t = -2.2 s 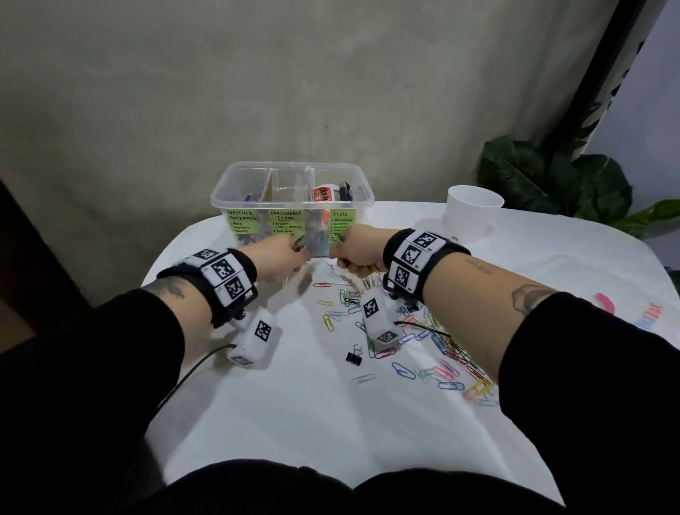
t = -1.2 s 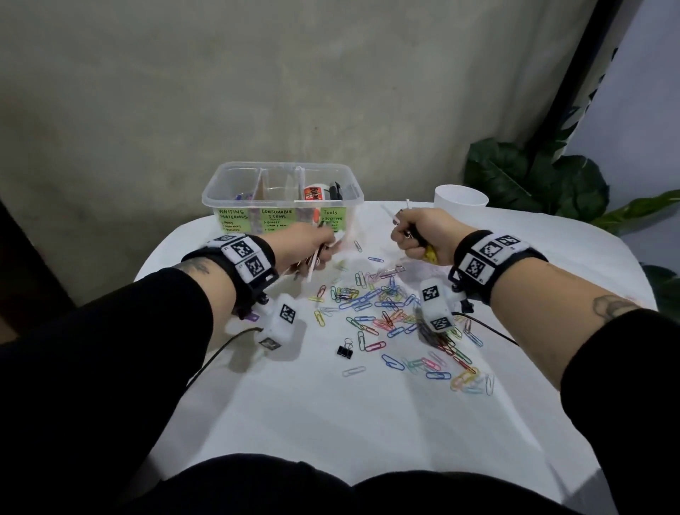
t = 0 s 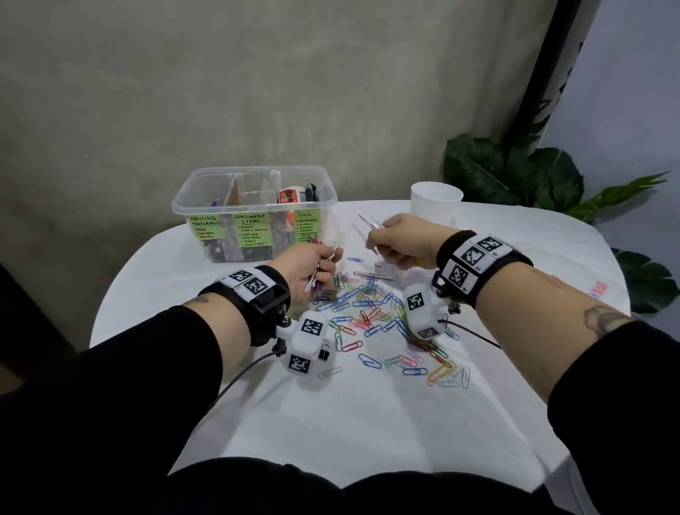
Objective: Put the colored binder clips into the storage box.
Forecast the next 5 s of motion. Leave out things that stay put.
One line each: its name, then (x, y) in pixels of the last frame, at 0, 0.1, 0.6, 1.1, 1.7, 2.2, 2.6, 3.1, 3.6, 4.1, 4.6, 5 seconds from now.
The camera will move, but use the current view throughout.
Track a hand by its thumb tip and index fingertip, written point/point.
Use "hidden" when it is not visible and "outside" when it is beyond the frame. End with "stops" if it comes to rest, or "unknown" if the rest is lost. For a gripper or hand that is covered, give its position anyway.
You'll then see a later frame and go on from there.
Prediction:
bunch of colored fastener clips: (317, 274) (320, 277) (319, 281) (333, 276) (396, 279) (393, 286) (382, 299) (404, 314) (404, 311) (399, 309) (394, 305) (410, 308)
yellow and green fastener clips: (374, 234) (370, 229) (385, 250) (375, 238) (424, 275) (435, 312) (438, 300) (424, 312) (419, 279) (421, 266) (460, 250) (424, 273)
left hand: (332, 252)/(334, 253) (337, 242)/(342, 249) (333, 255)/(334, 263) (360, 234)/(354, 257) (414, 237)/(423, 276) (405, 244)/(411, 277) (389, 245)/(393, 276) (451, 277)/(424, 309) (433, 272)/(426, 298) (438, 294)/(423, 297) (423, 274)/(428, 291) (454, 282)/(434, 310)
right hand: (368, 247)/(379, 249) (357, 247)/(365, 249) (383, 276)/(398, 265) (361, 269)/(386, 253) (430, 234)/(418, 272) (418, 254)/(416, 298) (426, 259)/(429, 289) (442, 253)/(424, 272) (424, 267)/(410, 263) (426, 259)/(418, 250) (466, 242)/(459, 240) (426, 274)/(432, 272)

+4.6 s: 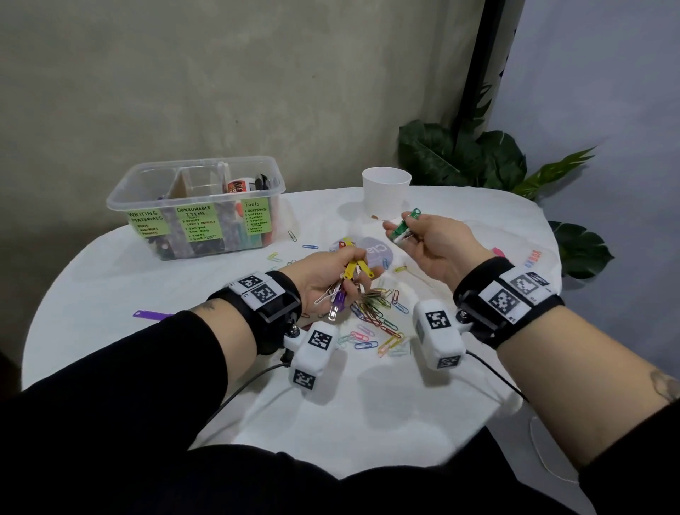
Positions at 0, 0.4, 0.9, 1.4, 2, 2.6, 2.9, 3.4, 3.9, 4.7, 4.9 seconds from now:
bunch of colored fastener clips: (343, 285) (358, 286) (361, 287) (304, 285) (213, 247) (103, 264) (99, 264) (157, 219) (193, 176) (214, 187) (214, 192)
yellow and green fastener clips: (403, 227) (370, 252) (374, 247) (317, 255) hidden hidden hidden hidden hidden hidden hidden
purple fastener strip: (156, 315) (156, 315) (156, 315) (156, 315) (154, 316) (153, 316) (181, 283) (182, 231) hidden hidden hidden
left hand: (369, 253)/(373, 269) (396, 257)/(380, 286) (391, 272)/(384, 279) (333, 251)/(327, 266) (223, 215)/(237, 218) (137, 221)/(125, 248) (144, 213)/(145, 236) (174, 192)/(176, 204) (205, 167)/(203, 169) (208, 142)/(211, 182) (210, 142)/(217, 171)
right hand: (408, 219)/(401, 218) (372, 253)/(377, 251) (374, 255)/(374, 229) (317, 226)/(307, 224) (230, 280)/(233, 287) (160, 321)/(192, 310) (190, 294)/(208, 294) (186, 191)/(210, 202) (227, 200)/(254, 204) stops

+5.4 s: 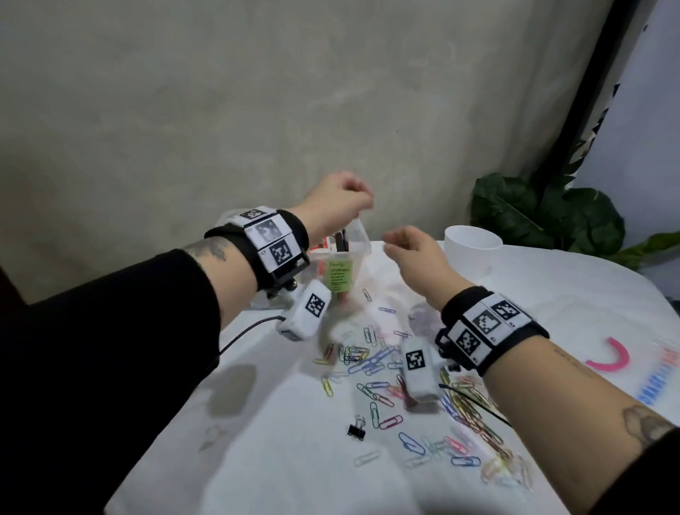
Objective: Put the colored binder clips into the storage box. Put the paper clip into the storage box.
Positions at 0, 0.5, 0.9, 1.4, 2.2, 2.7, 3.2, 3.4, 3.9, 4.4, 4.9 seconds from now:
pile of colored paper clips: (398, 388) (416, 397) (435, 403) (414, 407) (405, 397) (405, 403) (410, 403) (411, 408) (408, 396) (364, 327) (294, 205)
left hand: (368, 207)/(371, 203) (391, 372)/(386, 374) (369, 455)/(368, 414) (409, 394)/(383, 382) (343, 336)/(325, 344) (380, 406)/(383, 383) (395, 440)/(394, 373) (368, 450)/(373, 348) (408, 447)/(403, 381) (352, 355)/(354, 332) (292, 220)/(294, 215)
right hand: (385, 246)/(384, 240) (401, 378)/(384, 366) (501, 447)/(504, 391) (457, 351)/(454, 336) (384, 302)/(373, 293) (404, 385)/(371, 376) (437, 446)/(413, 370) outside/(513, 420) (427, 463)/(419, 404) (372, 366)/(358, 346) (299, 227)/(297, 228)

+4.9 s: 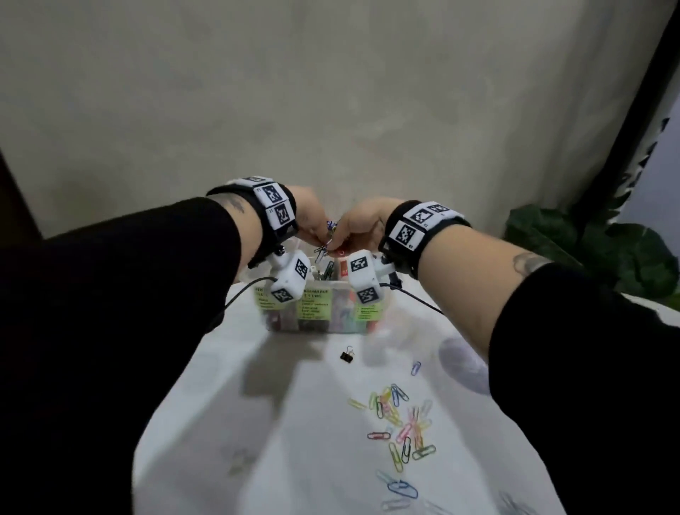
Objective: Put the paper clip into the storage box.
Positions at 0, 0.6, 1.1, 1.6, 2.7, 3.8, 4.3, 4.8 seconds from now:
pile of colored paper clips: (329, 231) (313, 273) hidden hidden hidden hidden hidden hidden
small bunch of colored paper clips: (402, 423) (402, 423) (402, 423) (412, 438) (426, 454) (398, 406) (324, 241) (316, 274)
left hand: (327, 245)/(329, 241) (303, 241)/(307, 250) (369, 382)/(356, 348) (411, 484)/(409, 439) outside/(408, 432) (400, 451)/(395, 421) (320, 260)/(322, 255) (308, 237)/(308, 241)
right hand: (333, 253)/(331, 255) (323, 241)/(319, 251) (409, 344)/(390, 341) (444, 439)/(415, 422) (465, 465)/(423, 438) (413, 451)/(405, 418) (331, 262)/(327, 252) (326, 240)/(321, 243)

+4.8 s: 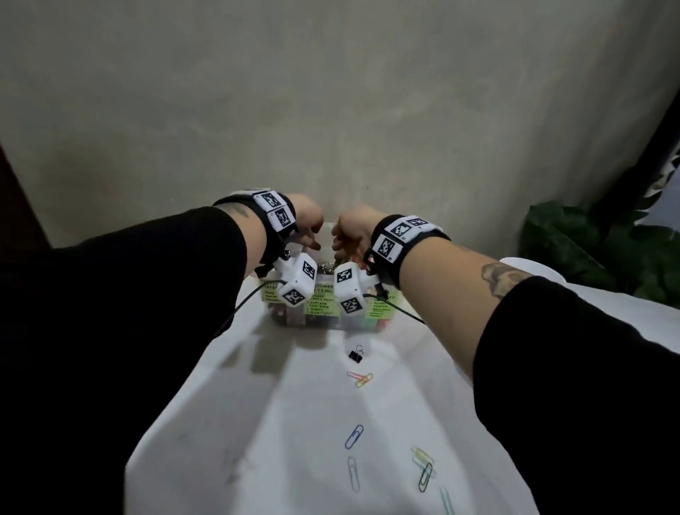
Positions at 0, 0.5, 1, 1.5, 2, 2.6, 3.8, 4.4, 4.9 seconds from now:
left hand: (319, 228)/(319, 233) (395, 357)/(374, 331) (380, 491)/(375, 449) (390, 398)/(386, 405) (368, 395)/(360, 374) (362, 384)/(354, 382) (368, 327)/(366, 332) (325, 224)/(337, 229) (363, 227)/(361, 228)
right hand: (339, 233)/(333, 236) (405, 324)/(409, 312) (427, 497)/(423, 471) (437, 446)/(419, 434) (432, 509)/(459, 503) (447, 455)/(457, 459) (378, 300)/(375, 298) (362, 288)/(372, 289) (363, 285)/(376, 288)

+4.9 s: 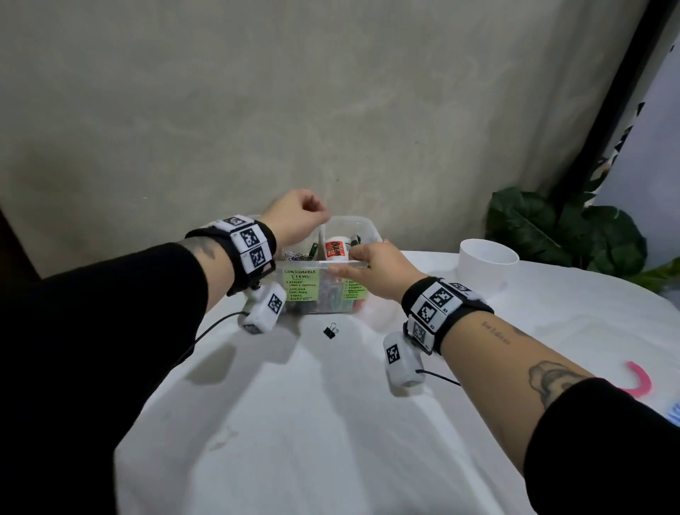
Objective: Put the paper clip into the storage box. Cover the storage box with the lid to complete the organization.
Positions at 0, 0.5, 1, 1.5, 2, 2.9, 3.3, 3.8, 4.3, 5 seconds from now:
black binder clip: (330, 331) (328, 330) (322, 238) hidden hidden hidden hidden hidden hidden hidden
clear lid with pink handle: (622, 374) (622, 374) (622, 374) (622, 374) (626, 383) (583, 323) (374, 226) (305, 235) stops
left hand: (330, 214)/(328, 215) (322, 330)/(344, 334) (323, 241)/(327, 239) (394, 269)/(404, 269) (549, 352)/(552, 356) (519, 239)/(530, 253) (312, 211)/(308, 216) (237, 236)/(226, 226) (239, 237)/(228, 229) (232, 243)/(231, 254)
right hand: (332, 267)/(346, 271) (327, 264)/(348, 271) (329, 268)/(341, 270) (441, 255)/(442, 255) (671, 394)/outside outside (463, 252)/(464, 251) (372, 235)/(380, 231) (376, 238)/(381, 234) (382, 243)/(388, 246)

